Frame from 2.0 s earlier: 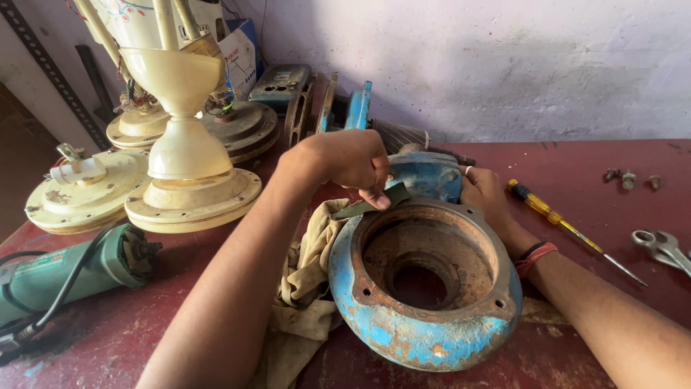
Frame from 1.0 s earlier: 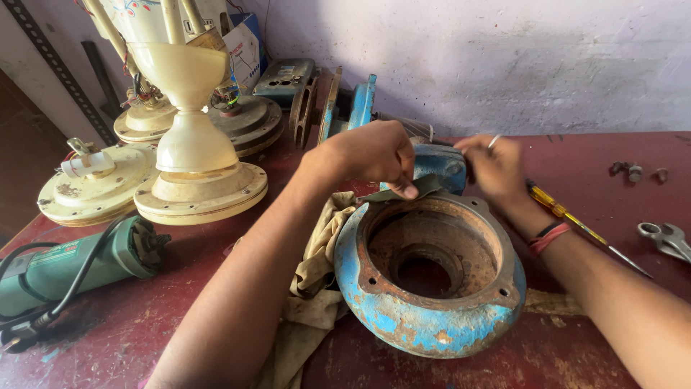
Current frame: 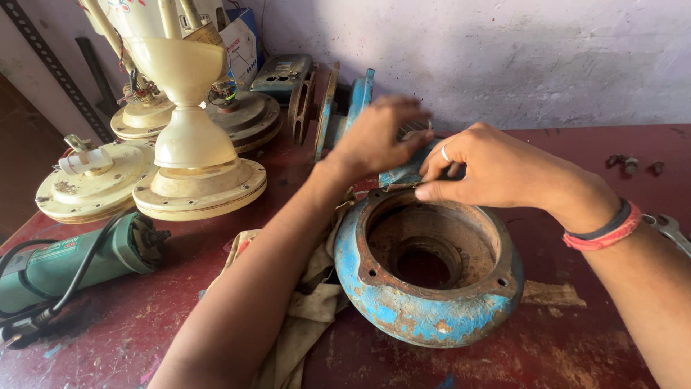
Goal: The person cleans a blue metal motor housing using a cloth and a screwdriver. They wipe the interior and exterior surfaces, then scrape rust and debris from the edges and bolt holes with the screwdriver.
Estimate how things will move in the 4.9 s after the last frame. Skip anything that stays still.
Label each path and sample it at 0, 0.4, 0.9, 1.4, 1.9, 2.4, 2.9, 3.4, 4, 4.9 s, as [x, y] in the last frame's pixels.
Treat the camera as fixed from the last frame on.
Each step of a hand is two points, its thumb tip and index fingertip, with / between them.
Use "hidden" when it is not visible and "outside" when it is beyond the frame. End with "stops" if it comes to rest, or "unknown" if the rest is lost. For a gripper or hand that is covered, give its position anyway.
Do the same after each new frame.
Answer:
dark green sandpaper strip: [408, 187] [418, 187] [481, 195] [491, 204] [488, 204] [527, 222] [520, 212] [524, 215] [514, 214] [511, 216]
left hand: [429, 128]/[429, 112] [438, 138]/[444, 137] [442, 142]/[451, 139] [446, 152]/[453, 141] stops
right hand: [422, 191]/[426, 184] [430, 196]/[432, 184] [445, 195]/[449, 185] [444, 201]/[438, 183] [446, 197]/[443, 185] [484, 210]/[484, 199] [468, 199]/[463, 186] [464, 201]/[468, 195] [462, 196]/[467, 187] [471, 202]/[471, 199]

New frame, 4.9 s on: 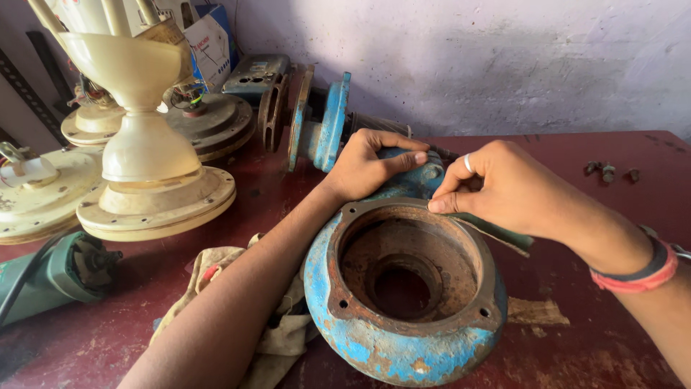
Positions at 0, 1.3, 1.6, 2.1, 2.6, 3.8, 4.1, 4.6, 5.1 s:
dark green sandpaper strip: [491, 230] [501, 234] [506, 236] [477, 216] [483, 222] [520, 315] [521, 318] [525, 273] [494, 242]
rusty blue metal motor housing: [405, 278] [408, 280] [408, 279] [419, 280] [413, 276] [409, 269] [408, 274] [411, 277] [415, 278]
right hand: [450, 216]/[451, 212] [465, 239]/[469, 233] [460, 238]/[465, 235] [425, 206]/[428, 199] [426, 206]/[433, 200] [465, 252]/[475, 253] [475, 258]/[479, 255] [471, 228]/[471, 224] [442, 212]/[448, 211]

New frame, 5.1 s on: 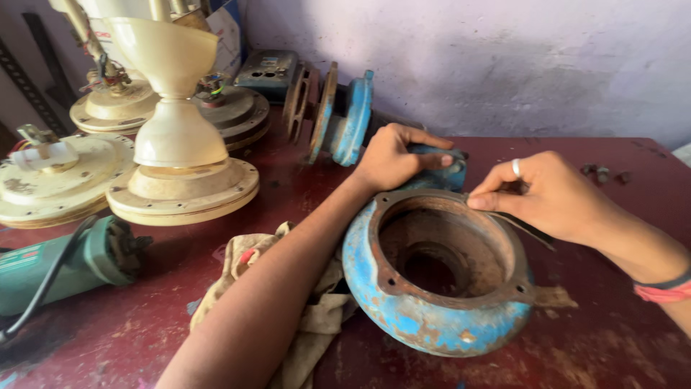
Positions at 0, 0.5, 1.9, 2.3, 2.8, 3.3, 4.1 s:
dark green sandpaper strip: [518, 225] [481, 212] [534, 180] [510, 210] [510, 210] hidden hidden
yellow screwdriver with black cap: [523, 193] [523, 193] [523, 193] [564, 213] [585, 74] [450, 102] [435, 109]
left hand: [447, 161]/[448, 144] [417, 145]/[440, 143] [408, 139]/[436, 142] [410, 141]/[437, 142] [410, 141]/[436, 142] [404, 139]/[414, 146] [404, 138]/[413, 147]
right hand: [467, 199]/[471, 198] [445, 204]/[441, 199] [512, 168]/[509, 169] [532, 207]/[542, 198] [582, 60]/[566, 82] [428, 107]/[418, 111] [400, 155]/[400, 145]

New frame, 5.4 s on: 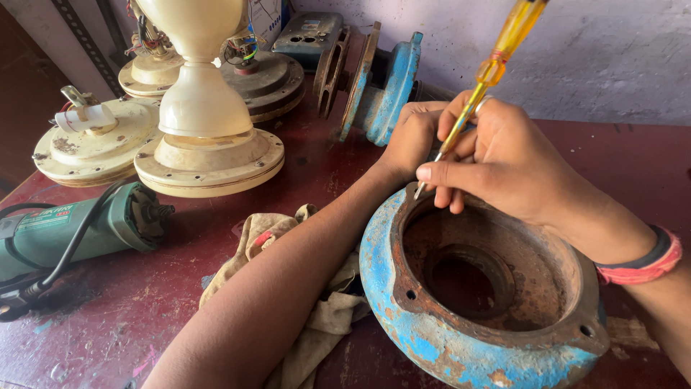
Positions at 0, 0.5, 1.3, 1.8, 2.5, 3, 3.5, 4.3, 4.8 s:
yellow screwdriver with black cap: [478, 93] [475, 94] [470, 101] [471, 99] [477, 97] [480, 94] [469, 88] [462, 100] [476, 92]
left hand: [448, 118]/[462, 131] [456, 138]/[468, 126] [460, 137]/[473, 124] [462, 141]/[475, 123] [466, 151]/[472, 128] [477, 141]/[482, 136] [479, 141]/[484, 135] [480, 147]/[487, 131] [478, 153]/[485, 134]
right hand: [424, 176]/[441, 141] [419, 179]/[426, 163] [417, 191]/[423, 172] [417, 189]/[425, 170] [415, 186]/[424, 173] [417, 185]/[423, 180] [419, 179]/[424, 168] [417, 186]/[421, 176] [421, 180]/[431, 173]

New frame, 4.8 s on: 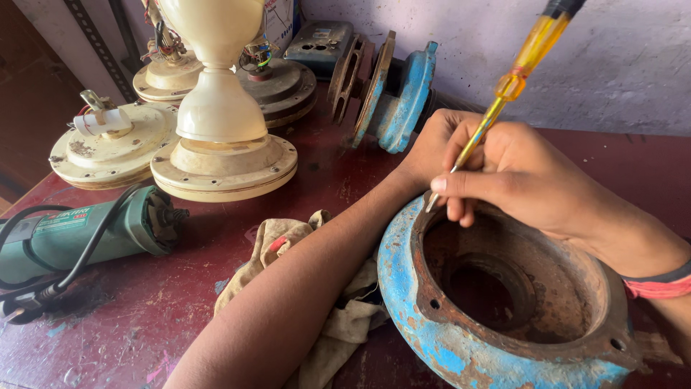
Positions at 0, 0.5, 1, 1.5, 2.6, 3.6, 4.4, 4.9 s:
yellow screwdriver with black cap: [502, 99] [493, 97] [498, 96] [497, 98] [485, 113] [482, 117] [484, 112] [489, 106]
left hand: [492, 161]/[498, 142] [492, 152]/[494, 142] [494, 156]/[500, 138] [494, 155]/[501, 138] [495, 157]/[508, 136] [495, 158]/[518, 136] [495, 154]/[510, 137] [494, 157]/[504, 137]
right hand: [438, 187]/[448, 180] [442, 182]/[447, 170] [439, 187]/[442, 176] [440, 189]/[446, 179] [435, 202]/[438, 193] [433, 207]/[433, 194] [434, 206]/[437, 193] [436, 201]/[440, 191]

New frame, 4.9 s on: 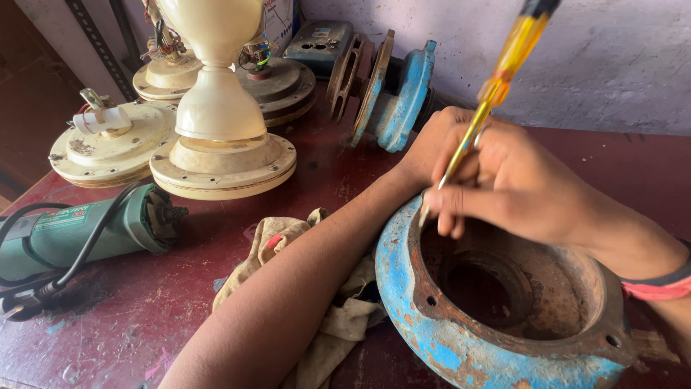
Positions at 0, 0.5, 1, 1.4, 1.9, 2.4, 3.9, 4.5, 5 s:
yellow screwdriver with black cap: [487, 105] [493, 97] [487, 102] [479, 112] [485, 114] [480, 105] [478, 116] [489, 96] [499, 92]
left hand: [492, 156]/[503, 137] [489, 156]/[490, 142] [496, 149]/[500, 134] [495, 148]/[511, 134] [507, 136]/[518, 135] [507, 142]/[517, 129] [510, 145]/[518, 140] [491, 147]/[494, 135] [488, 156]/[488, 140]
right hand: [434, 200]/[438, 190] [438, 190]/[440, 179] [434, 197]/[436, 187] [429, 200]/[430, 186] [425, 200]/[429, 191] [425, 201]/[428, 184] [428, 208]/[429, 190] [431, 200]/[434, 181] [440, 193]/[448, 177]

